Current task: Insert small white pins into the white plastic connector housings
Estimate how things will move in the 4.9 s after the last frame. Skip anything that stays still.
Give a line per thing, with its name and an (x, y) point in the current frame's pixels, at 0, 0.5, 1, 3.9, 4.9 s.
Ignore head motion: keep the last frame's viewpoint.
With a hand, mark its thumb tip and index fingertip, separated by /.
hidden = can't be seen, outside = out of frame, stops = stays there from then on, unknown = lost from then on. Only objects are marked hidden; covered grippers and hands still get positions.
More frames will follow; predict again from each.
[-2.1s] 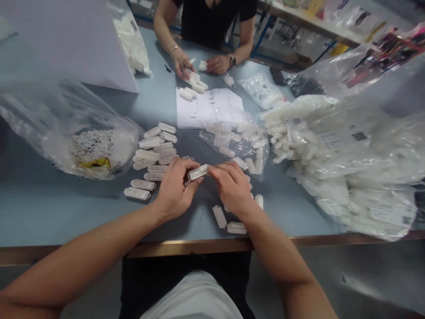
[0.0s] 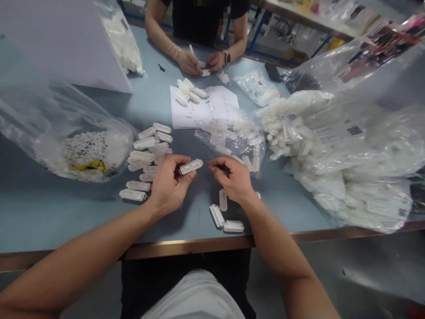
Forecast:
left hand: (192, 171)/(188, 163) (197, 176)/(193, 169) (198, 176)/(194, 170) (196, 172)/(190, 166) unknown
right hand: (213, 168)/(207, 166) (209, 171)/(203, 172) (209, 171)/(202, 174) (210, 177)/(195, 171) (215, 171)/(204, 166)

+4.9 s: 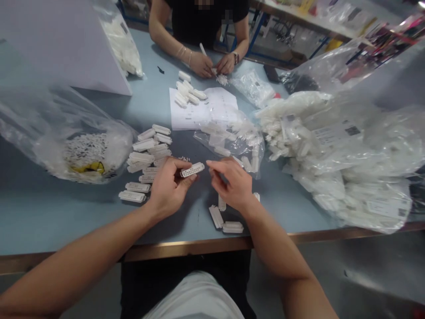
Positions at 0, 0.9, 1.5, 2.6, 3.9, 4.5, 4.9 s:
white plastic connector housing: hidden (197, 175) (199, 177) (195, 174) (189, 166) (193, 173) (193, 175)
right hand: (214, 172)/(203, 167) (206, 174)/(205, 177) (203, 180)/(204, 169) (204, 171)/(200, 164) (211, 163)/(207, 163) (209, 171)/(196, 171) (209, 174)/(195, 172)

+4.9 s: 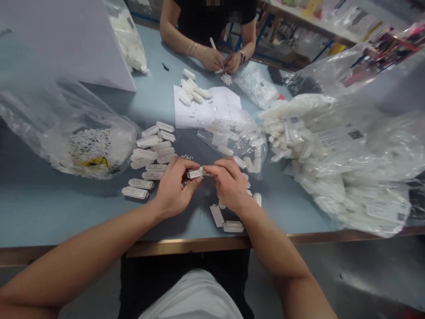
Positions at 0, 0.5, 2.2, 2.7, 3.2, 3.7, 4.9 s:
right hand: (212, 172)/(199, 170) (211, 170)/(201, 172) (197, 172)/(197, 175) (222, 170)/(218, 168) (211, 171)/(202, 172) (209, 173)/(201, 175) (204, 167)/(204, 160)

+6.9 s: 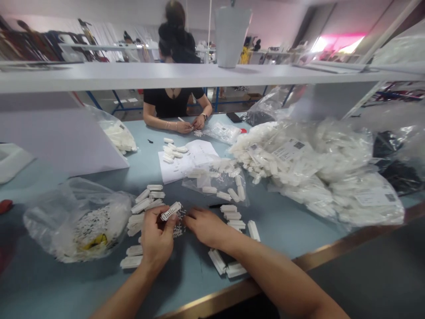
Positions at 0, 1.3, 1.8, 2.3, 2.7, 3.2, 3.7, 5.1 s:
white plastic connector housing: (171, 211) (174, 209) (185, 217) (191, 220) (192, 222) (196, 225) (191, 220) (190, 218)
left hand: (174, 213)/(166, 209) (177, 211)/(168, 208) (187, 220)/(180, 214) (193, 224)/(189, 219) (189, 226)/(190, 220) (193, 228)/(194, 223) (189, 223)/(185, 216) (192, 221)/(187, 214)
right hand: (188, 224)/(185, 225) (190, 222)/(185, 222) (199, 215)/(197, 215) (198, 219)/(193, 223) (200, 218)/(196, 225) (196, 231)/(194, 220) (192, 220)/(191, 214) (200, 214)/(193, 218)

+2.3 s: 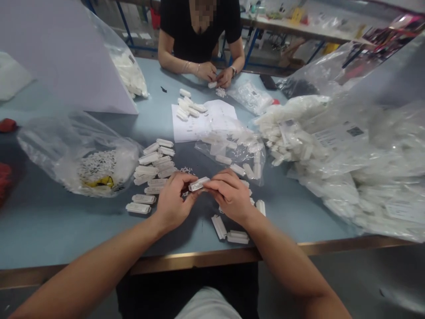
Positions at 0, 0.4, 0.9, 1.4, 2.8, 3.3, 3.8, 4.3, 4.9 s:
right hand: (208, 185)/(202, 187) (210, 185)/(204, 190) (204, 196)/(201, 185) (201, 185)/(200, 178) (210, 180)/(203, 182) (209, 184)/(198, 185) (208, 184)/(199, 187) (201, 192)/(199, 178) (197, 188)/(201, 177)

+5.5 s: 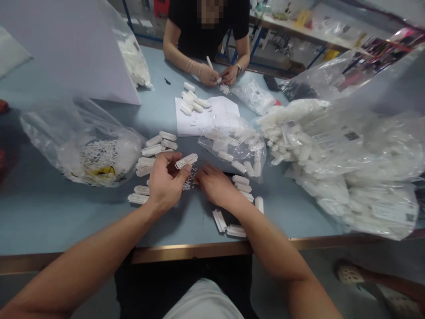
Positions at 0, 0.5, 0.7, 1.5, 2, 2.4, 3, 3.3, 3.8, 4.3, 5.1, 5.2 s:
white plastic connector housing: (187, 161) (190, 164) (190, 165) (201, 178) (201, 178) (201, 176) (201, 177) (201, 177) (202, 179) (202, 182) (187, 164) (190, 166)
left hand: (189, 164)/(178, 156) (191, 169)/(182, 160) (192, 169)/(183, 160) (199, 182)/(195, 171) (197, 182)/(195, 171) (194, 182)/(195, 171) (197, 180)/(195, 172) (194, 183)/(195, 172) (194, 184)/(197, 173) (196, 185)/(201, 176) (187, 168)/(182, 160) (189, 170)/(184, 162)
right hand: (198, 180)/(196, 183) (205, 180)/(201, 181) (206, 178)/(200, 180) (209, 180)/(200, 180) (208, 183)/(201, 181) (209, 181)/(203, 180) (212, 180)/(204, 179) (207, 181)/(202, 182) (208, 182)/(201, 184) (205, 182)/(205, 180) stops

